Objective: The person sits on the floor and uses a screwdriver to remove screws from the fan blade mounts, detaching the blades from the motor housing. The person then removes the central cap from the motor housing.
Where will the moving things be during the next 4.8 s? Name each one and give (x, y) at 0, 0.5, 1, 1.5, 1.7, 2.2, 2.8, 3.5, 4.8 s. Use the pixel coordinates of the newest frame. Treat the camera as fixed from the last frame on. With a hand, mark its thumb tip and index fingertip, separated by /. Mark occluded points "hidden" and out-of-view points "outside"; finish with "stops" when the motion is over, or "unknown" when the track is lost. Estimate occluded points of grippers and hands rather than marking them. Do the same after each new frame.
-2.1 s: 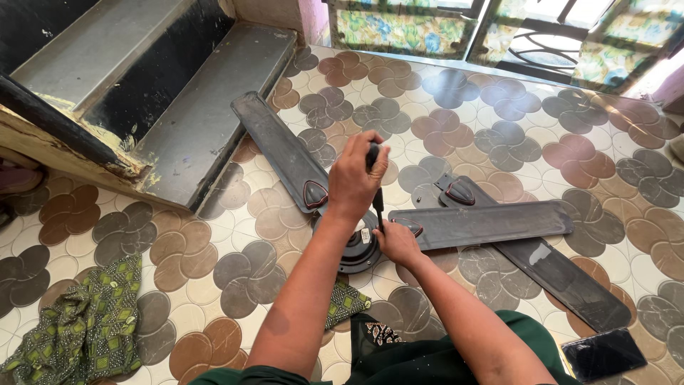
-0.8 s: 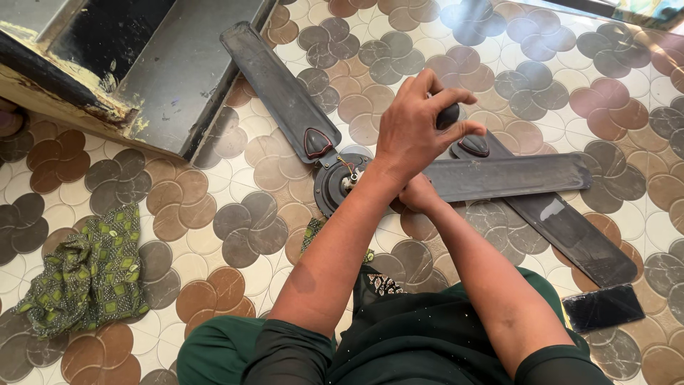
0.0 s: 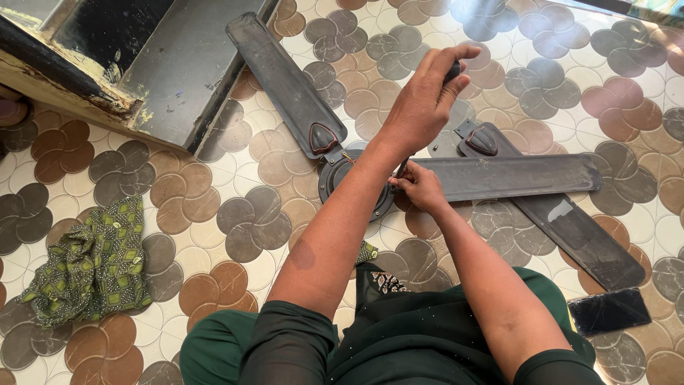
black and yellow screwdriver: (432, 109) (408, 157) (426, 122) (433, 120) (436, 119) (443, 117) (403, 134) (380, 151) (414, 127)
left hand: (469, 77)/(478, 51) (471, 59)/(460, 84) (460, 97)/(459, 123) (447, 97)/(469, 75) (449, 100)/(466, 80) (462, 110)/(452, 64) (419, 115)/(408, 106) (384, 115)/(369, 115) (460, 69)/(450, 71)
right hand: (393, 182)/(397, 176) (392, 184)/(393, 178) (396, 185)/(398, 182) (391, 189)/(396, 182) (388, 189)/(394, 174) (388, 184)/(396, 165) (398, 187)/(396, 181) (393, 197)/(394, 183) (389, 187)/(401, 182)

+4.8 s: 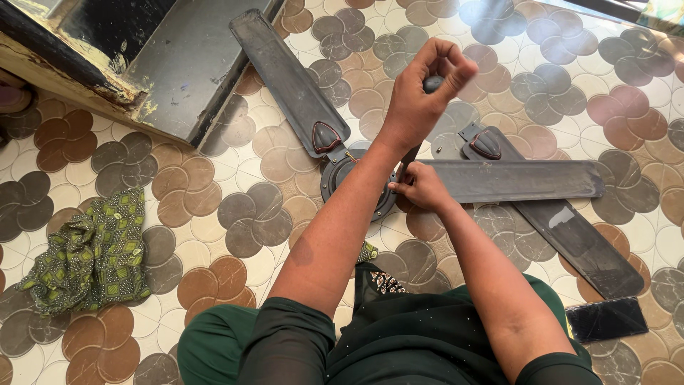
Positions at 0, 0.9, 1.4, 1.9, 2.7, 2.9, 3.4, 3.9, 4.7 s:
black and yellow screwdriver: (419, 126) (426, 156) (447, 109) (444, 117) (441, 131) (439, 113) (420, 129) (413, 126) (414, 127)
left hand: (471, 68)/(460, 70) (503, 72)/(521, 81) (494, 78)/(500, 79) (493, 92)/(485, 87) (481, 119)/(501, 94) (481, 113)/(465, 81) (454, 93)/(462, 68) (454, 85)/(429, 70) (461, 106)/(440, 89)
right hand: (390, 186)/(402, 182) (396, 186)/(401, 180) (394, 188)/(403, 186) (391, 185)/(395, 170) (396, 181)/(398, 175) (396, 182)/(397, 173) (394, 183)/(396, 178) stops

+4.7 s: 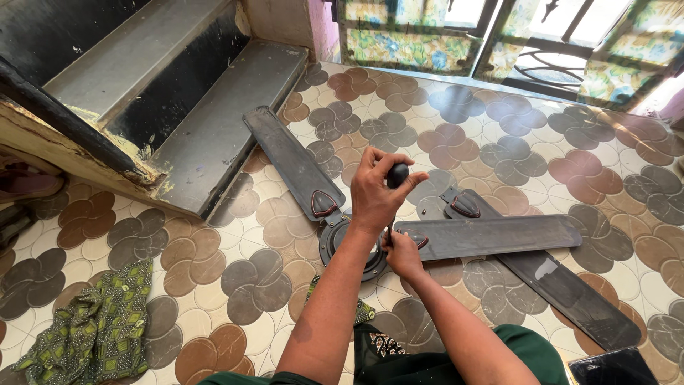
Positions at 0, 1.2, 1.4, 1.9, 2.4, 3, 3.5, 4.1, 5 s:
black and yellow screwdriver: (394, 195) (398, 193) (408, 190) (400, 192) (392, 189) (405, 194) (372, 196) (279, 290) (305, 265)
left hand: (425, 178)/(407, 165) (423, 176)/(402, 166) (431, 177)/(419, 162) (429, 175)/(414, 160) (414, 172)/(410, 157) (434, 199)/(420, 157) (373, 158)/(363, 149) (234, 265)/(234, 269) (361, 283)/(321, 257)

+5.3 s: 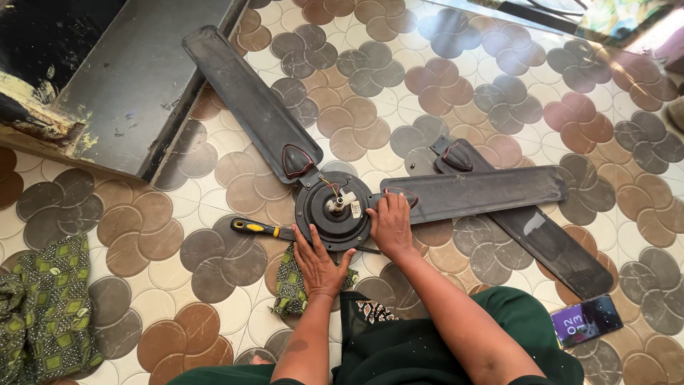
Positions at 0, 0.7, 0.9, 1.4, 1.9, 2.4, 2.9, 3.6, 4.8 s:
dark fan blade with red trim: (473, 192) (473, 192) (473, 192) (473, 192) (473, 192) (473, 192) (473, 192) (490, 187) (554, 204)
small metal screw: hidden hidden hidden (379, 200) (379, 201) hidden hidden (419, 168) (419, 168)
right hand: (369, 211)/(379, 205) (374, 213)/(378, 209) (381, 217)/(380, 210) (388, 218)/(381, 208) (381, 221)/(381, 207) (383, 223)/(378, 206) (418, 178)/(418, 173) (417, 234)/(397, 172) (480, 203)/(482, 149)

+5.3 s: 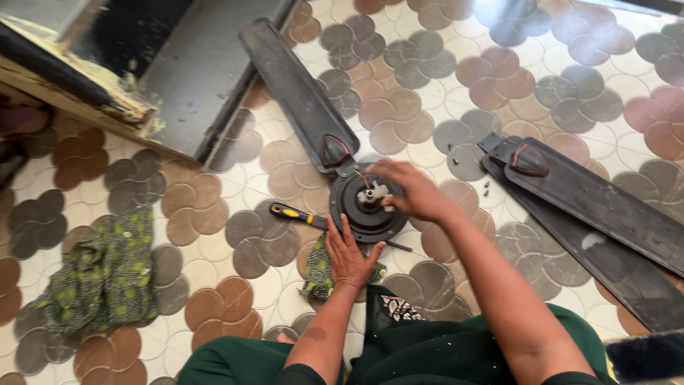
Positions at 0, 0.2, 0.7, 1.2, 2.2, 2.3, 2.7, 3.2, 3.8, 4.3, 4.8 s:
black and yellow screwdriver: (320, 222) (320, 222) (320, 222) (320, 222) (320, 222) (320, 222) (320, 222) (316, 223) (284, 226) (458, 156) (442, 165)
round black fan motor housing: (369, 203) (370, 205) (370, 210) (361, 206) (363, 201) (362, 203) (358, 203) (355, 207) (355, 207) (355, 207) (356, 199)
dark fan blade with red trim: (300, 94) (300, 94) (302, 99) (300, 100) (506, 129) (525, 144) (519, 160) (528, 200) stops
left hand: (384, 243)/(340, 215) (380, 247)/(342, 216) (358, 240)/(332, 204) (401, 220)/(334, 209) (343, 221)/(295, 183) (339, 219)/(288, 184) (333, 211)/(283, 190) (305, 210)/(269, 200) (269, 190)/(222, 186) (424, 168)/(423, 146) (391, 218)/(393, 197)
right hand: (390, 207)/(377, 173) (369, 208)/(356, 199) (349, 205)/(369, 194) (350, 155)/(363, 150) (425, 182)/(428, 187) (427, 191)/(431, 197) (423, 196)/(423, 204) (414, 211)/(406, 229) (358, 264)/(361, 245) (419, 191)/(417, 191) (407, 193)/(407, 191)

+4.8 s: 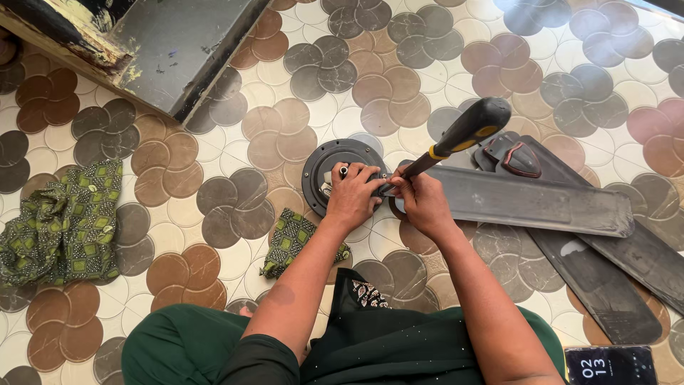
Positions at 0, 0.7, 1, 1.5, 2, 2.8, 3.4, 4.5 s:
black and yellow screwdriver: (435, 155) (414, 158) (431, 162) (461, 141) (458, 141) (474, 159) (488, 172) (497, 118)
left hand: (378, 204)/(383, 182) (372, 177)/(391, 157) (442, 103)/(472, 111) (473, 75)/(495, 122) (467, 78)/(484, 126) (527, 177)/(563, 146) (542, 178)/(569, 142) (566, 123)/(563, 121)
right hand: (396, 180)/(397, 178) (391, 184)/(391, 178) (391, 188)/(396, 189) (397, 187)/(399, 179) (393, 185)/(397, 178) (396, 199)/(398, 183) (393, 199)/(396, 181) (384, 205)/(380, 198)

